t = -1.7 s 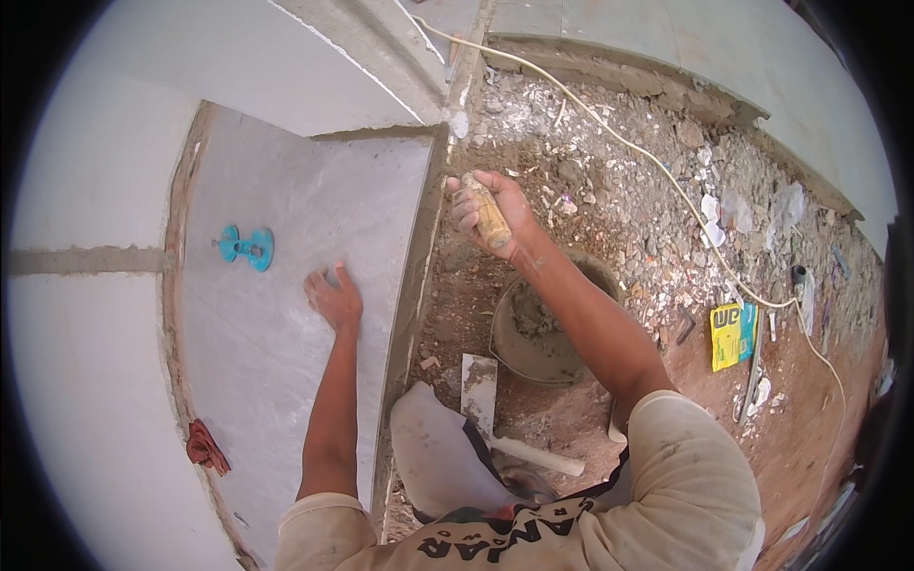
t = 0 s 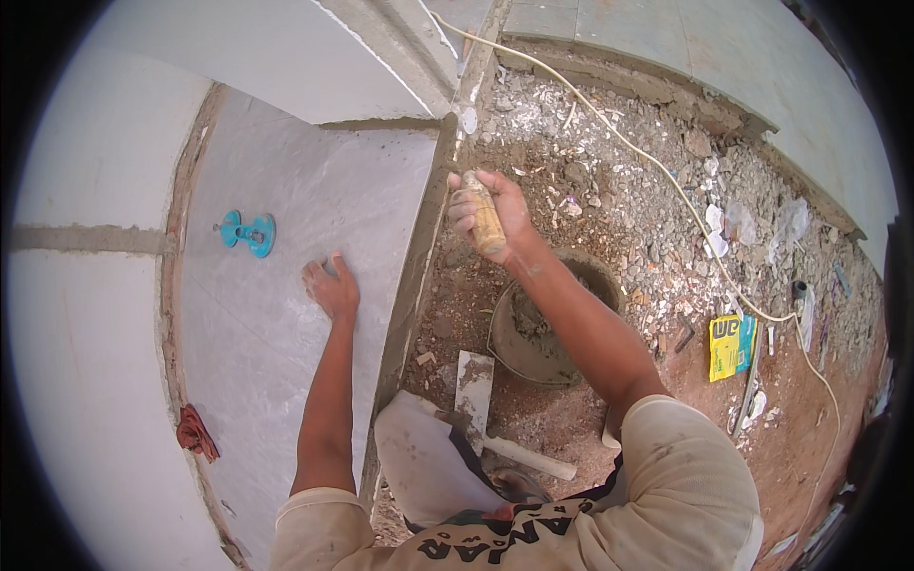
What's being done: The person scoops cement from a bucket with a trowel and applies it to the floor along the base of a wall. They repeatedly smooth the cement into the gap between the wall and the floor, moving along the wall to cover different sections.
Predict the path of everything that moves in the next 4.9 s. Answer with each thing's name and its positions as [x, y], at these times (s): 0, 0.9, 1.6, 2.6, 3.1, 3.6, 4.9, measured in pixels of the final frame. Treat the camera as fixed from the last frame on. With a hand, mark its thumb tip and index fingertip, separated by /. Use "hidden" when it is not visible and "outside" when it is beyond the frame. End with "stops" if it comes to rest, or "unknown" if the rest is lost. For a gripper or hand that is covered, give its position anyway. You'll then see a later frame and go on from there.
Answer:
wooden-handled pointed trowel: [468, 188] [454, 191] [496, 180] [764, 384] [810, 513] hidden hidden
bucket of cement: [550, 320] [550, 320] [550, 320] [558, 321] [535, 332] [449, 350] outside
right hand: [479, 173]/[455, 180] [462, 180]/[438, 184] [501, 175]/[478, 185] [773, 423]/[781, 406] [806, 545]/[807, 543] unknown

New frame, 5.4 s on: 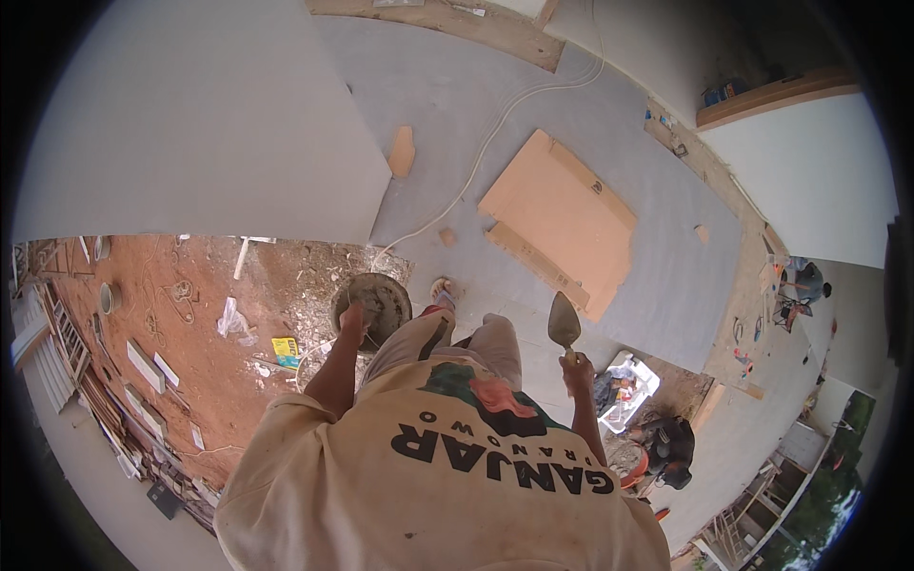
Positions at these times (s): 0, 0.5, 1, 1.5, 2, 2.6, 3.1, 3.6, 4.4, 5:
wooden-handled pointed trowel: [566, 335] [591, 201] [526, 85] [455, 83] [456, 87] [451, 91] [450, 96] [446, 100] [461, 99] [456, 109]
bucket of cement: [373, 310] [396, 263] [447, 181] [459, 120] stops
torn oblong cardboard scrap: [403, 150] [403, 150] [403, 150] [403, 150] [403, 150] [404, 152] [416, 156] [424, 159] [429, 186] [427, 188]
left hand: [364, 297]/[362, 305] [393, 257]/[396, 268] [444, 169]/[450, 181] [465, 103]/[469, 110] [402, 144]/[386, 149] [391, 158]/[371, 170] [405, 162]/[386, 171] [411, 166]/[387, 173] [410, 182]/[397, 177] [407, 189]/[388, 184]
right hand: [563, 358]/[572, 357] [600, 224]/[607, 223] [544, 94]/[548, 93] [478, 95]/[477, 93] [475, 100]/[471, 96] [469, 102]/[466, 99] [468, 106]/[464, 102] [464, 109]/[461, 106] [482, 107]/[478, 98] [479, 115]/[474, 107]

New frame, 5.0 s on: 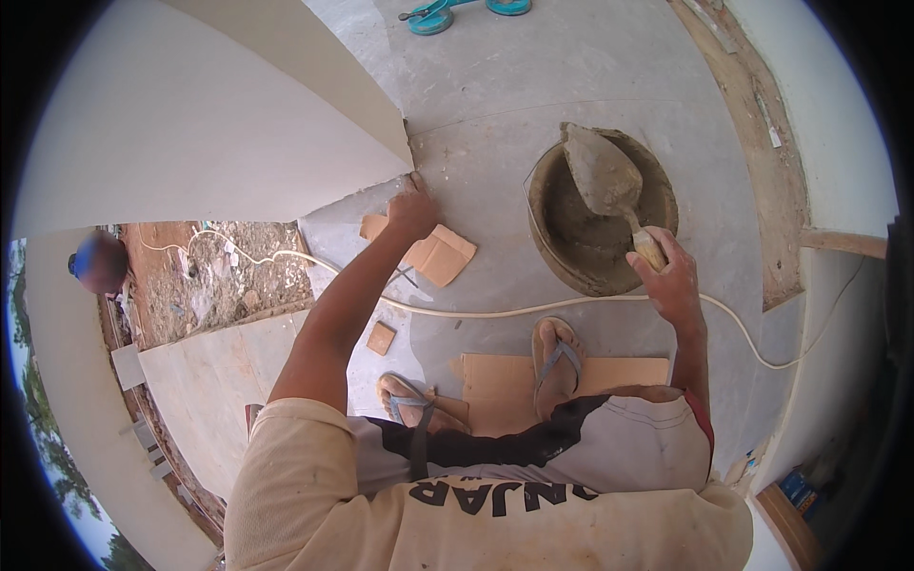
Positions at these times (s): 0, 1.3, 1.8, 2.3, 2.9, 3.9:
wooden-handled pointed trowel: [617, 196] [623, 221] [626, 256] [660, 246] [523, 204] [451, 184]
bucket of cement: [601, 211] [611, 211] [627, 220] [643, 200] [648, 183] [648, 183]
left hand: [426, 208]/[412, 172] [552, 192]/[540, 198] [584, 212]/[581, 205] [606, 196]/[606, 187] [423, 218]/[419, 231] [270, 339]/[265, 336]
right hand: [635, 255]/[647, 230] [657, 263]/[660, 245] [650, 285]/[654, 270] [688, 271]/[679, 267] [534, 249]/[526, 232] [441, 220]/[453, 201]

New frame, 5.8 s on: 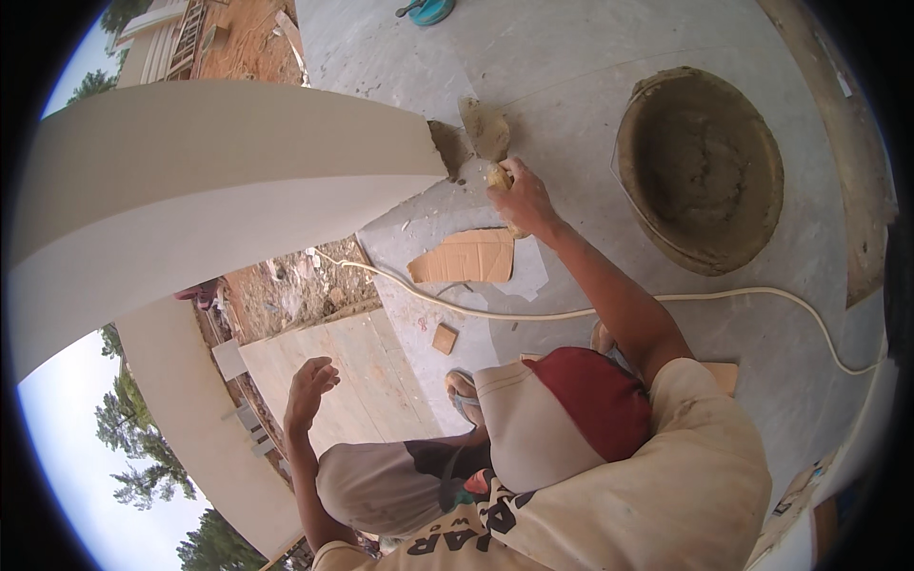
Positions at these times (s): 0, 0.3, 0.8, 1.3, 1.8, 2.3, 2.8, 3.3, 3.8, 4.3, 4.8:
wooden-handled pointed trowel: [491, 156] [479, 164] [512, 171] [700, 172] [646, 148] [477, 204] [487, 180] [487, 159] [486, 152] [492, 155] [487, 160]
left hand: [328, 366]/[331, 361] [328, 365]/[330, 361] [331, 360]/[334, 354] [339, 347]/[340, 340] [335, 355]/[338, 349] [330, 365]/[332, 360] [327, 365]/[331, 362] [328, 369]/[329, 365] [327, 371]/[328, 365] [326, 366]/[329, 362] [324, 373]/[327, 370]
right hand: [489, 188]/[500, 169] [479, 197]/[487, 185] [530, 229]/[527, 201] [693, 258]/[700, 219] [673, 251]/[673, 202] [511, 211]/[496, 224] [518, 183]/[499, 197] [505, 157]/[495, 175] [496, 149]/[493, 166] [511, 152]/[501, 170] [497, 158]/[494, 176]

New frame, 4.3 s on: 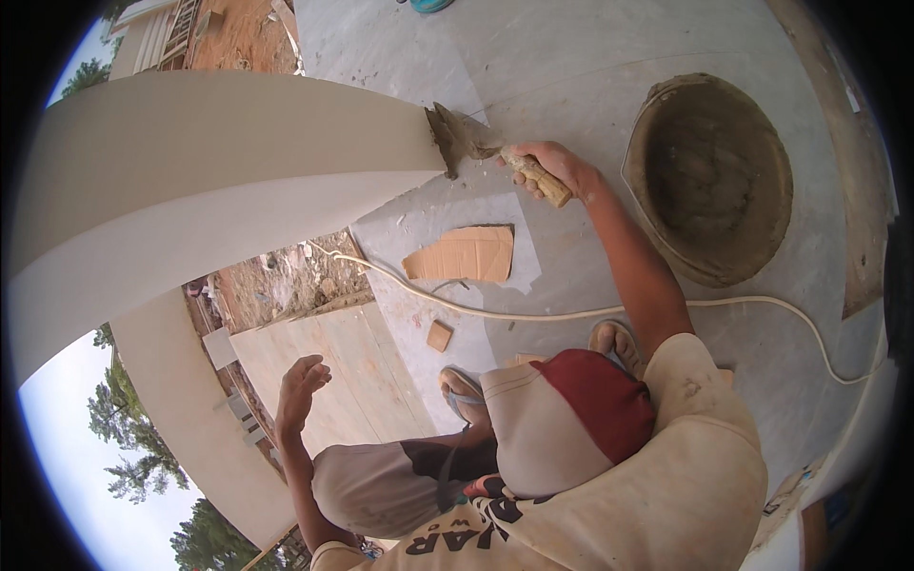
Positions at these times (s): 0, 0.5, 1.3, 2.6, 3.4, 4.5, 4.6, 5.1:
wooden-handled pointed trowel: [493, 151] [487, 156] [487, 176] [487, 166] [729, 269] [477, 163] [477, 164] [486, 171]
left hand: [319, 365]/[322, 360] [317, 373]/[320, 368] [317, 372]/[320, 367] [318, 367]/[322, 361] [332, 341]/[335, 331] [319, 374]/[324, 368] [318, 376]/[323, 371] [318, 358]/[323, 351]
right hand: [514, 149]/[502, 167] [499, 154]/[494, 172] [508, 174]/[497, 192] [512, 165]/[497, 184] [743, 312]/[740, 295] [481, 171]/[489, 179] [481, 177]/[488, 183] [497, 188]/[502, 191]

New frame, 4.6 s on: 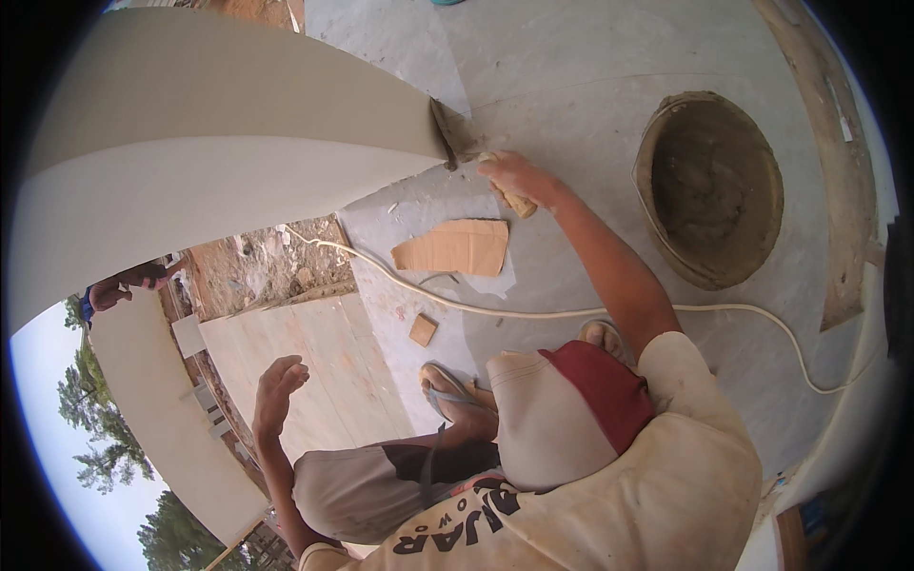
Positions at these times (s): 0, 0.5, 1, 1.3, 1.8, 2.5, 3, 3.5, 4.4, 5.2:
wooden-handled pointed trowel: [477, 157] [487, 164] [489, 166] [480, 175] [475, 169] [471, 172] [473, 179] [476, 189] [473, 170] [482, 162]
left hand: [298, 366]/[302, 361] [299, 346]/[303, 340] [295, 356]/[301, 349] [293, 359]/[300, 353] [294, 360]/[301, 354] [292, 357]/[300, 351] [293, 359]/[299, 351] [294, 357]/[301, 349] [295, 361]/[301, 353] [300, 351]/[305, 341]
right hand: [481, 169]/[487, 176] [497, 182]/[500, 185] [503, 187]/[507, 190] [495, 188]/[501, 192] [490, 185]/[494, 187] [484, 189]/[490, 190] [485, 204]/[487, 204] [490, 215]/[490, 213] [489, 195]/[489, 191] [498, 181]/[501, 184]

